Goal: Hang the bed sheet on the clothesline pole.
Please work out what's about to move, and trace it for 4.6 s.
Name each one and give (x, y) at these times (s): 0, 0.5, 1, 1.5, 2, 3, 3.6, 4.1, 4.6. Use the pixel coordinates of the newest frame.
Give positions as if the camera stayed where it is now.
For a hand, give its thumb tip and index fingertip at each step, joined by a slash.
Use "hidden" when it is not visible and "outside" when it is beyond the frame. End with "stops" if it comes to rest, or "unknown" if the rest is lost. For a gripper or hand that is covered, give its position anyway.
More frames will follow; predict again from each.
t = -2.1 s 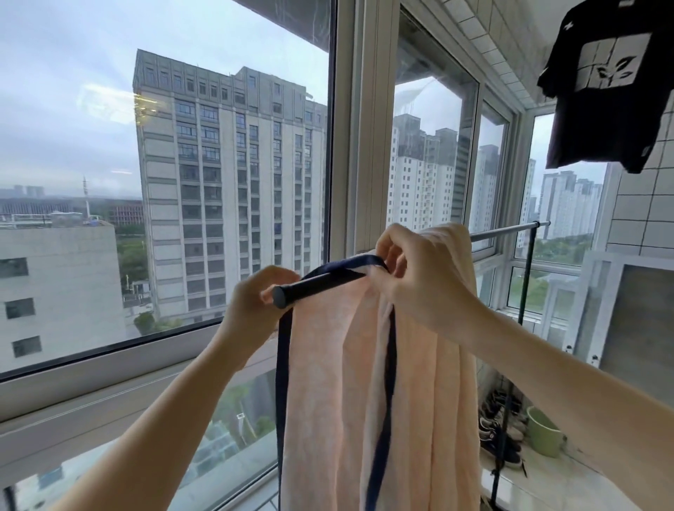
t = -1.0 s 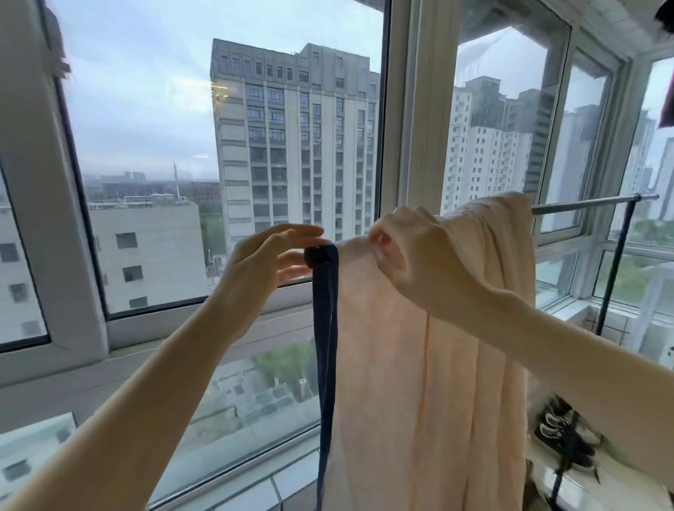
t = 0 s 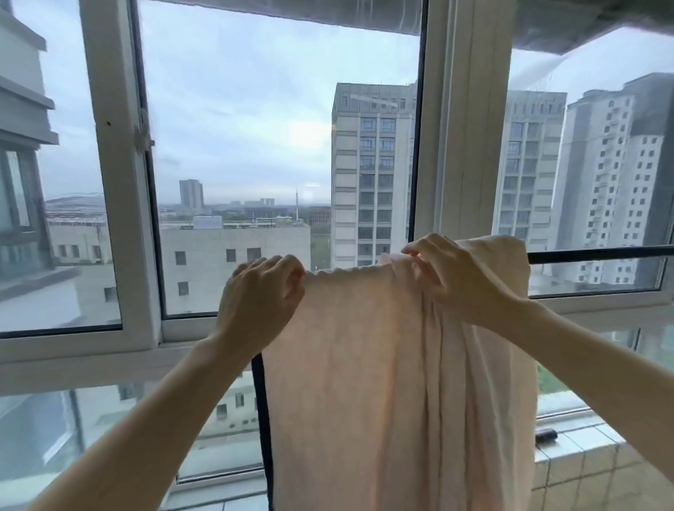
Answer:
peach bed sheet with navy trim: (398, 379) (414, 369) (450, 356) (484, 352) (486, 344) (485, 344) (482, 349) (484, 346) (531, 337)
left hand: (300, 276)/(298, 275) (411, 269)/(403, 258) (348, 260)/(344, 280) (419, 264)/(420, 262) (425, 262)/(399, 258) (406, 260)/(390, 269) (422, 260)/(402, 273) (415, 258)/(397, 276) (566, 249)/(541, 253)
right hand: (414, 266)/(406, 253) (441, 271)/(430, 258) (504, 255)/(488, 248) (529, 259)/(513, 243) (495, 275)/(493, 258) (501, 255)/(503, 260) (466, 273)/(457, 251) (513, 264)/(514, 261) (595, 258)/(579, 249)

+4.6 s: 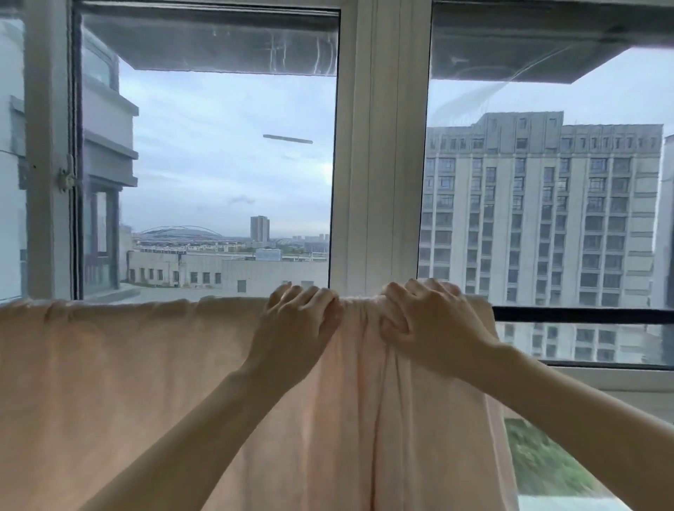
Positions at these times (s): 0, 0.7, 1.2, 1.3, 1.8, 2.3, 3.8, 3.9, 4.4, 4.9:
peach bed sheet with navy trim: (253, 411) (370, 415) (382, 423) (374, 427) (394, 423) (435, 406) (602, 407) (606, 407) (610, 416) (613, 409)
left hand: (338, 301)/(334, 304) (344, 288)/(342, 319) (382, 302)/(371, 314) (371, 306)/(359, 305) (371, 299)/(352, 316) (542, 305)/(528, 305) (525, 294)/(530, 314) (509, 292)/(518, 312) (641, 306)/(625, 301) (633, 302)/(626, 311)
right hand: (378, 315)/(387, 302) (532, 276)/(517, 291) (448, 308)/(449, 312) (440, 314)/(450, 313) (537, 316)/(534, 313) (601, 304)/(595, 310) outside outside outside outside

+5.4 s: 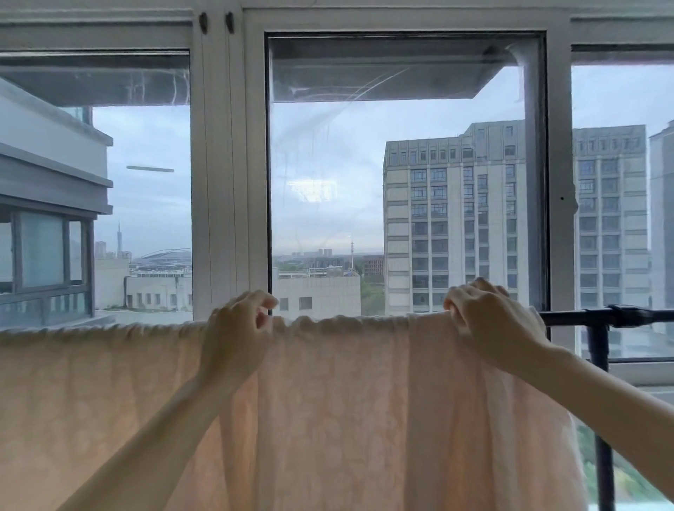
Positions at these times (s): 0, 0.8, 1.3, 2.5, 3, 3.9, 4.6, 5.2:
peach bed sheet with navy trim: (274, 416) (289, 417) (289, 429) (460, 411) (456, 394) (481, 401) (468, 421) (460, 418)
left hand: (266, 313)/(276, 306) (292, 312)/(290, 323) (343, 325)/(345, 320) (498, 313)/(498, 322) (480, 264)/(479, 269) (613, 319)/(572, 328) (528, 292)/(518, 307) (507, 280)/(498, 303)
right hand: (452, 308)/(450, 313) (472, 325)/(471, 318) (470, 313)/(474, 321) (567, 328)/(570, 316) (566, 252)/(570, 258) (584, 316)/(572, 310) (526, 271)/(528, 274) (533, 298)/(538, 296)

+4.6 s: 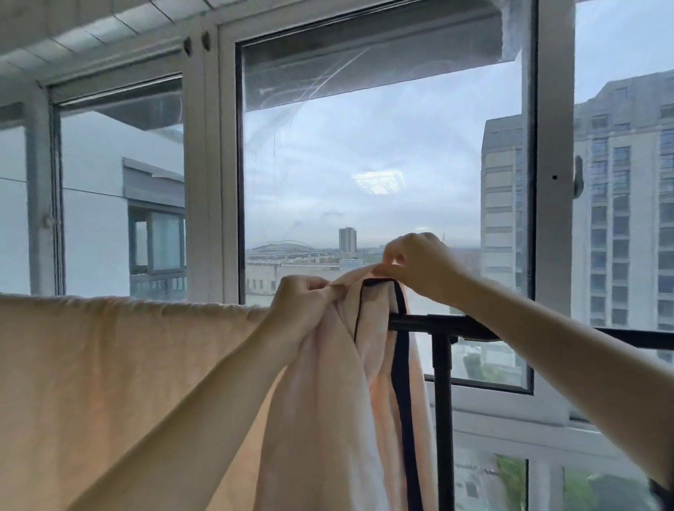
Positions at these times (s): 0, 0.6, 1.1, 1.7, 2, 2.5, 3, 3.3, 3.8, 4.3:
peach bed sheet with navy trim: (211, 406) (202, 401) (298, 410) (334, 433) (333, 438) (357, 433) (355, 448) (354, 437) (346, 441) (366, 431)
left hand: (349, 288)/(342, 305) (333, 276)/(333, 299) (356, 298)/(334, 326) (353, 302)/(363, 313) (358, 301)/(367, 314) (365, 303)/(370, 315) (360, 315)/(368, 313) (354, 316)/(361, 313) (341, 318)/(354, 313) (343, 307)/(357, 306)
right hand: (370, 266)/(383, 270) (372, 296)/(369, 295) (539, 258)/(520, 260) (466, 317)/(467, 315) (496, 298)/(503, 301) (539, 299)/(531, 300) (465, 300)/(465, 307) (553, 273)/(558, 287) (500, 298)/(507, 310) (638, 307)/(655, 323)

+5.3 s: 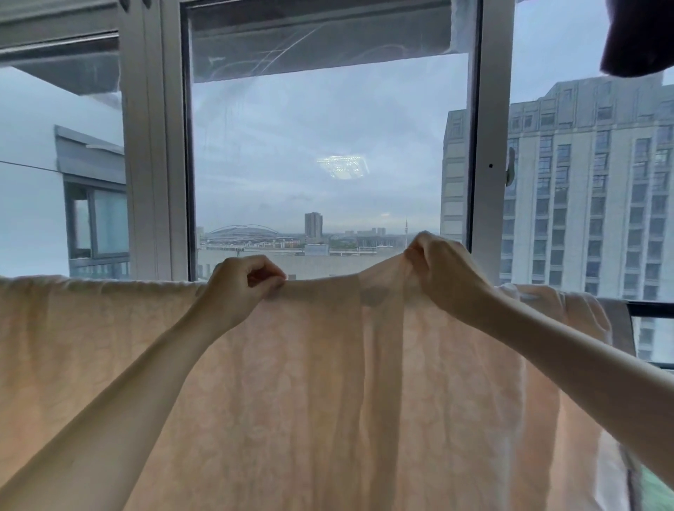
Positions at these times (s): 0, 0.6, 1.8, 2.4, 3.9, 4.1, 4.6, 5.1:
peach bed sheet with navy trim: (300, 400) (318, 394) (510, 419) (579, 466) outside outside outside outside
left hand: (281, 282)/(285, 281) (337, 280)/(338, 286) (620, 322)/(594, 321) outside/(616, 330) outside outside outside outside
right hand: (408, 246)/(410, 257) (483, 268)/(479, 274) (619, 284)/(614, 292) (665, 310)/(648, 305) outside outside outside outside

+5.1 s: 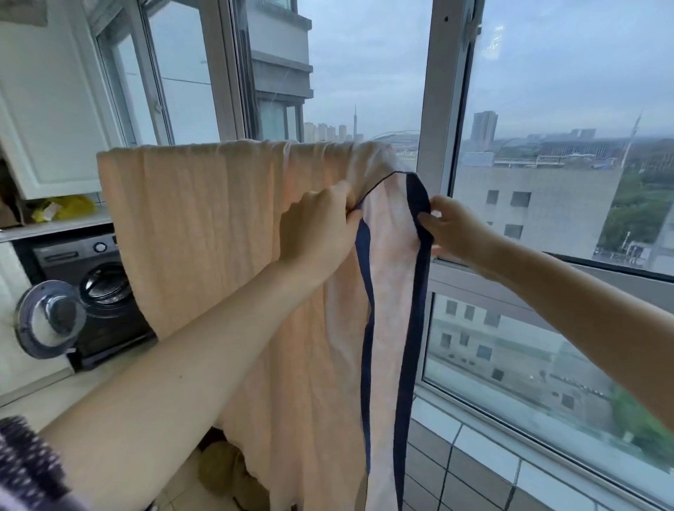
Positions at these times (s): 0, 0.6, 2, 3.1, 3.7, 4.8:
peach bed sheet with navy trim: (269, 306) (275, 292) (275, 251) (262, 242) (230, 217) (213, 213)
left hand: (357, 204)/(347, 208) (367, 184)/(345, 164) (319, 166)/(304, 178) (323, 153)/(328, 144) (320, 154)/(329, 139) (256, 140)/(267, 136)
right hand: (417, 213)/(409, 217) (436, 150)/(435, 161) (389, 122)/(376, 122) (385, 128)/(369, 137) (341, 134)/(340, 139) (307, 148)/(317, 146)

